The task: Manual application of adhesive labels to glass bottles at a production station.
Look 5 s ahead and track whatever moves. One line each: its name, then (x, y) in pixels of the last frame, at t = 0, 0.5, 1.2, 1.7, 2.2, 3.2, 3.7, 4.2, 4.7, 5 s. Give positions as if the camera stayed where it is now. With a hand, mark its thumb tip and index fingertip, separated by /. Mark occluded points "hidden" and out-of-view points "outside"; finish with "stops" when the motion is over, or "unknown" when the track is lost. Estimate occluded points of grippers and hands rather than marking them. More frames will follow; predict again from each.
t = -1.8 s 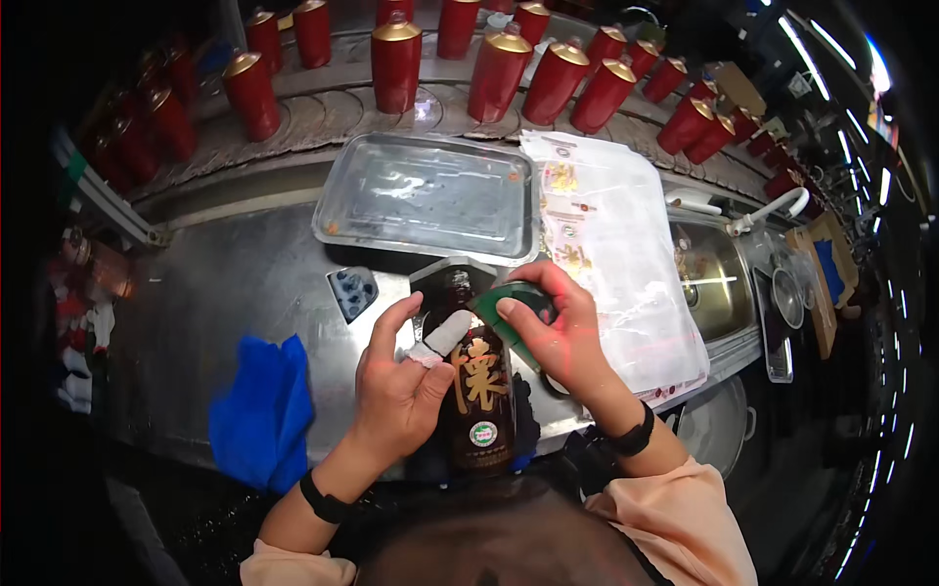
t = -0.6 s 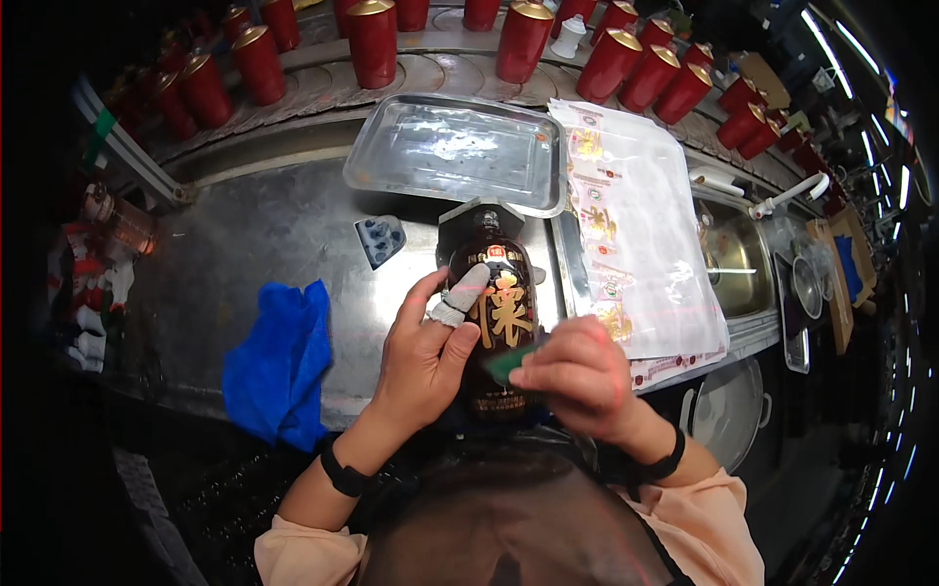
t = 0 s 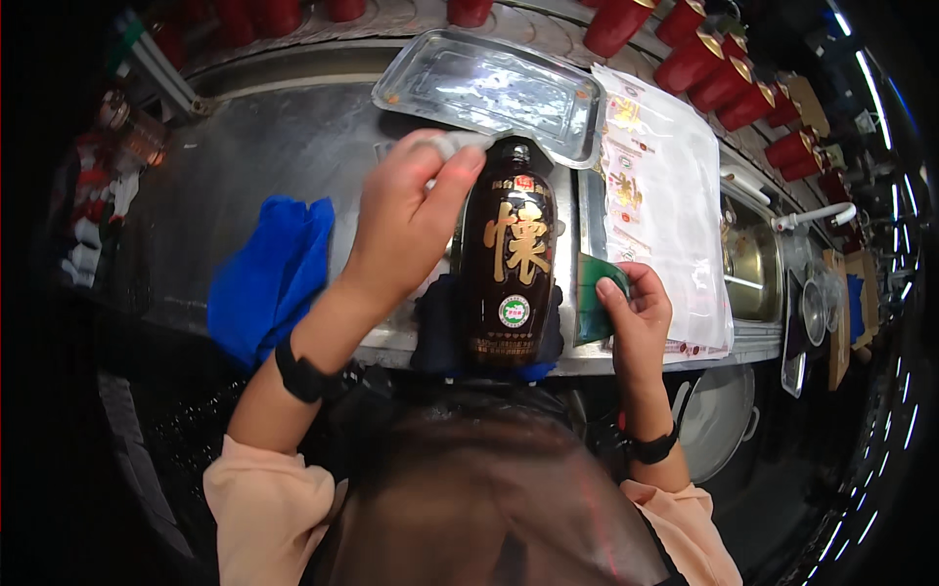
dark brown glass bottle: (509, 256) (736, 387) (447, 235) (390, 252) (435, 238) (435, 238) hidden hidden hidden hidden
dark brown glass bottle: hidden hidden hidden hidden hidden (368, 299) (438, 336) (468, 317) (512, 308) (557, 286)
green squeegee card: (599, 297) (644, 349) (702, 425) (713, 471) (713, 458) (712, 431) (586, 376) hidden hidden hidden
left hand: (470, 151)/(464, 165) (797, 319)/(778, 286) (412, 190)/(395, 183) (382, 252)/(371, 251) (408, 245)/(393, 237) (340, 289)/(328, 293) (337, 302)/(332, 308) (471, 293)/(427, 267) (344, 305)/(338, 240) (173, 483)/(157, 451)
right hand: (602, 279)/(609, 268) (690, 427)/(753, 400) (683, 421)/(738, 344) (692, 467)/(741, 416) (713, 488)/(759, 448) (691, 431)/(720, 379) (541, 384)/(546, 312) (479, 313)/(467, 258) (571, 281)/(594, 275) (603, 242)/(618, 251)

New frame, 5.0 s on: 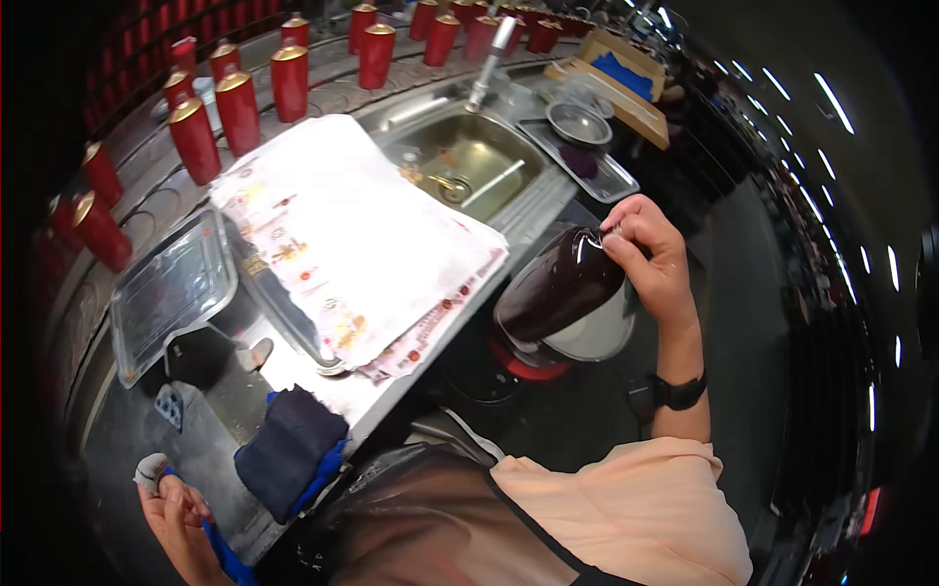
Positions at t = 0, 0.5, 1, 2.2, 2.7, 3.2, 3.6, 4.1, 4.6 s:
dark brown glass bottle: (559, 286) hidden hidden hidden hidden (653, 181) (270, 337) (293, 335) (295, 314)
left hand: (174, 481)/(159, 449) (166, 437)/(161, 413) (188, 413)/(184, 391) (274, 333)/(279, 313) (307, 319)/(313, 301) (363, 331)/(333, 288) (283, 349)/(258, 225) (274, 299)/(266, 274) (284, 281)/(269, 272)
right hand: (605, 243)/(620, 252) (585, 256)/(593, 258) (599, 250)/(603, 247) (667, 265)/(674, 252) (760, 282)/(766, 286) (761, 97)/(767, 126) (210, 220)/(248, 197) (348, 365)/(323, 262) (352, 336)/(321, 241)

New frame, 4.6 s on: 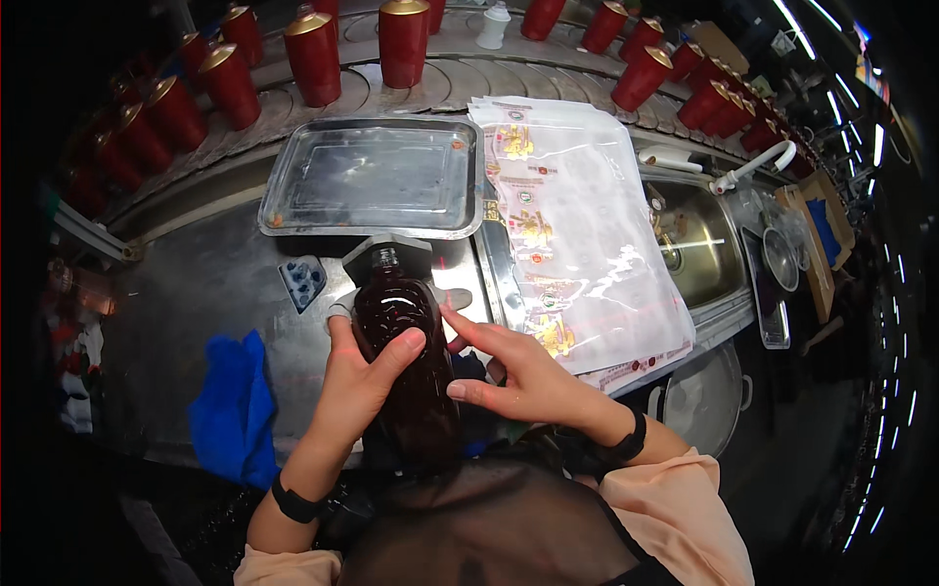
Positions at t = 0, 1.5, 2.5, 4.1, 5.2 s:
green squeegee card: hidden (569, 292) (673, 274) hidden hidden
gold character decal label: (533, 230) (533, 223) (637, 236) (407, 354) (406, 360)
right hand: (461, 390)/(451, 302) (558, 248)/(538, 238) (648, 245)/(653, 254) (455, 433)/(433, 335) (455, 434)/(425, 333)

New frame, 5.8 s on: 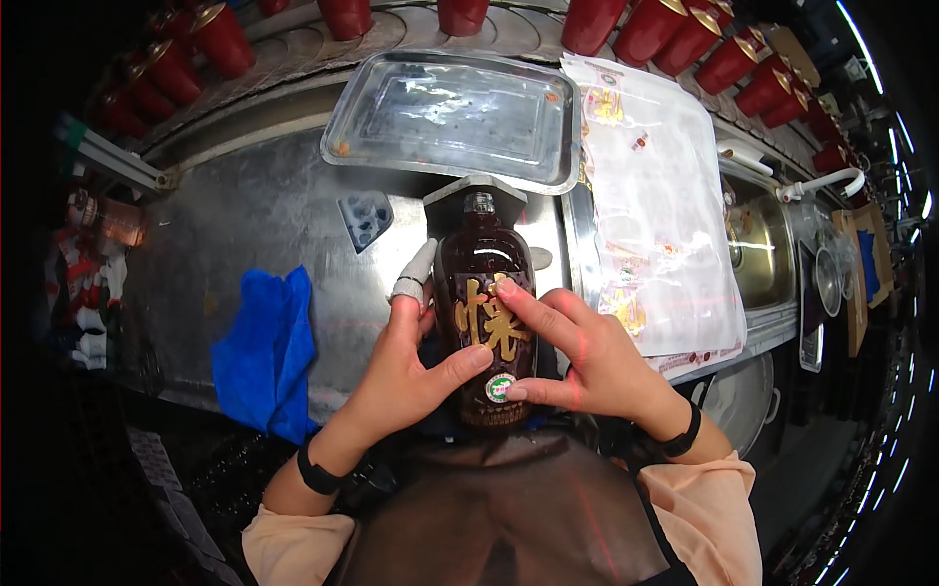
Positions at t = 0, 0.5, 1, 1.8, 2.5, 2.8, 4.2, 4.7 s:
left hand: (487, 352)/(432, 249) (487, 352)/(439, 254) (471, 323)/(437, 243) (463, 309)/(439, 244) (470, 325)/(439, 245) unknown
right hand: (516, 396)/(508, 286) (513, 395)/(509, 285) (524, 296)/(526, 261) (504, 274)/(519, 262) (500, 334)/(521, 268) (499, 331)/(521, 269) (517, 293)/(516, 256) (513, 347)/(524, 268)

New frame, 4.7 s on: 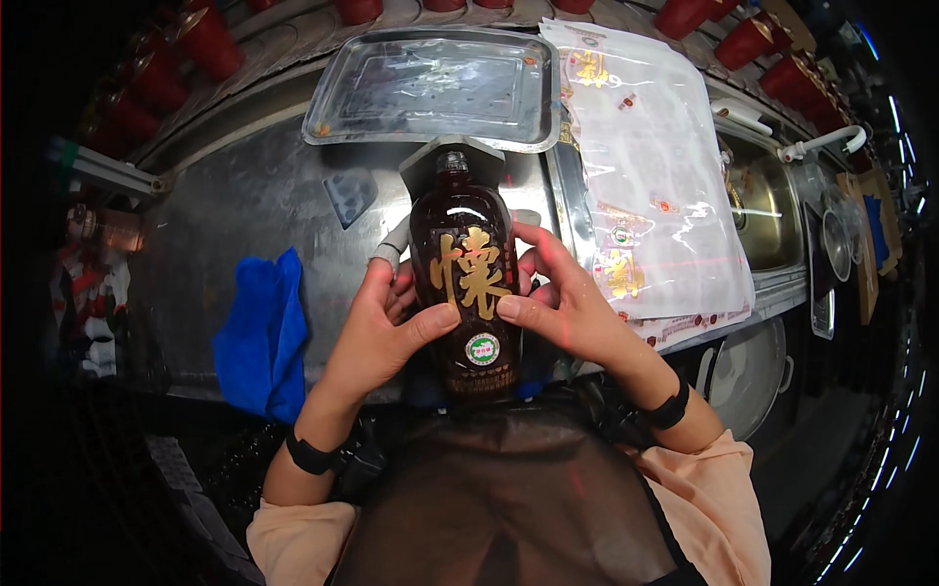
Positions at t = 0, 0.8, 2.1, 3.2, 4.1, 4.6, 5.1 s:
left hand: (459, 314)/(414, 230) (467, 332)/(421, 239) (468, 370)/(410, 258) (470, 356)/(422, 252) (473, 316)/(417, 229) (461, 286)/(419, 217) (463, 286)/(420, 216)
right hand: (497, 309)/(508, 229) (496, 302)/(505, 226) (513, 359)/(522, 267) (510, 356)/(516, 265) (502, 311)/(515, 242) (489, 260)/(500, 213) (491, 256)/(504, 213)

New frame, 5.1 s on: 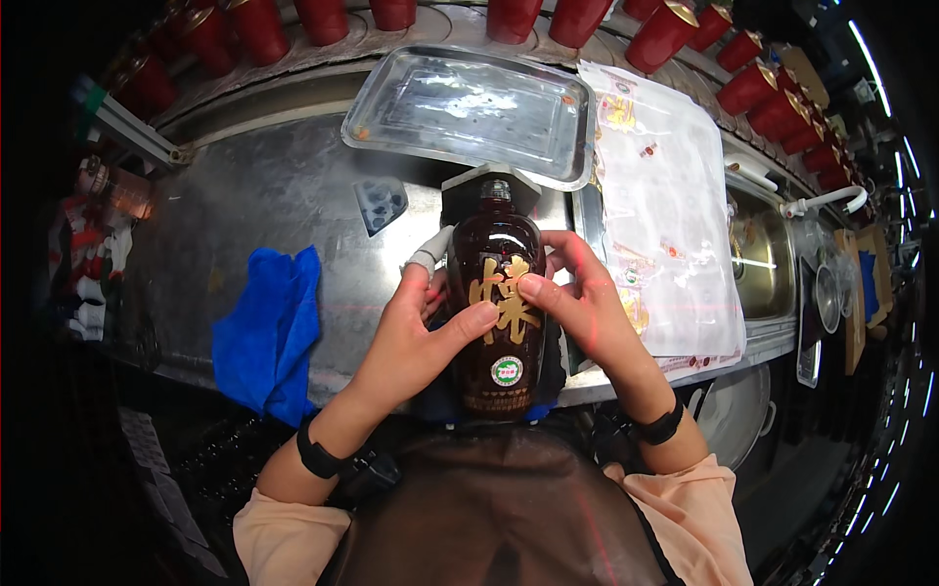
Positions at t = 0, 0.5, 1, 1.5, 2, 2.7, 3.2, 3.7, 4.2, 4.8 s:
gold character decal label: (502, 303) (508, 303) (514, 305) (516, 306) (515, 305) (501, 305) (489, 306) stops
left hand: (494, 307)/(454, 234) (477, 284)/(467, 234) (475, 272)/(471, 237) (488, 300)/(468, 235) (489, 303)/(470, 240) (479, 300)/(458, 241) (475, 315)/(446, 246) (481, 331)/(453, 260) (481, 333)/(452, 258) (482, 333)/(450, 269)
right hand: (520, 282)/(532, 243) (528, 273)/(528, 243) (533, 271)/(530, 240) (534, 284)/(535, 246) (529, 285)/(535, 242) (528, 278)/(526, 249) (538, 305)/(529, 260) (528, 311)/(525, 263) (520, 323)/(524, 272) (517, 293)/(514, 281)

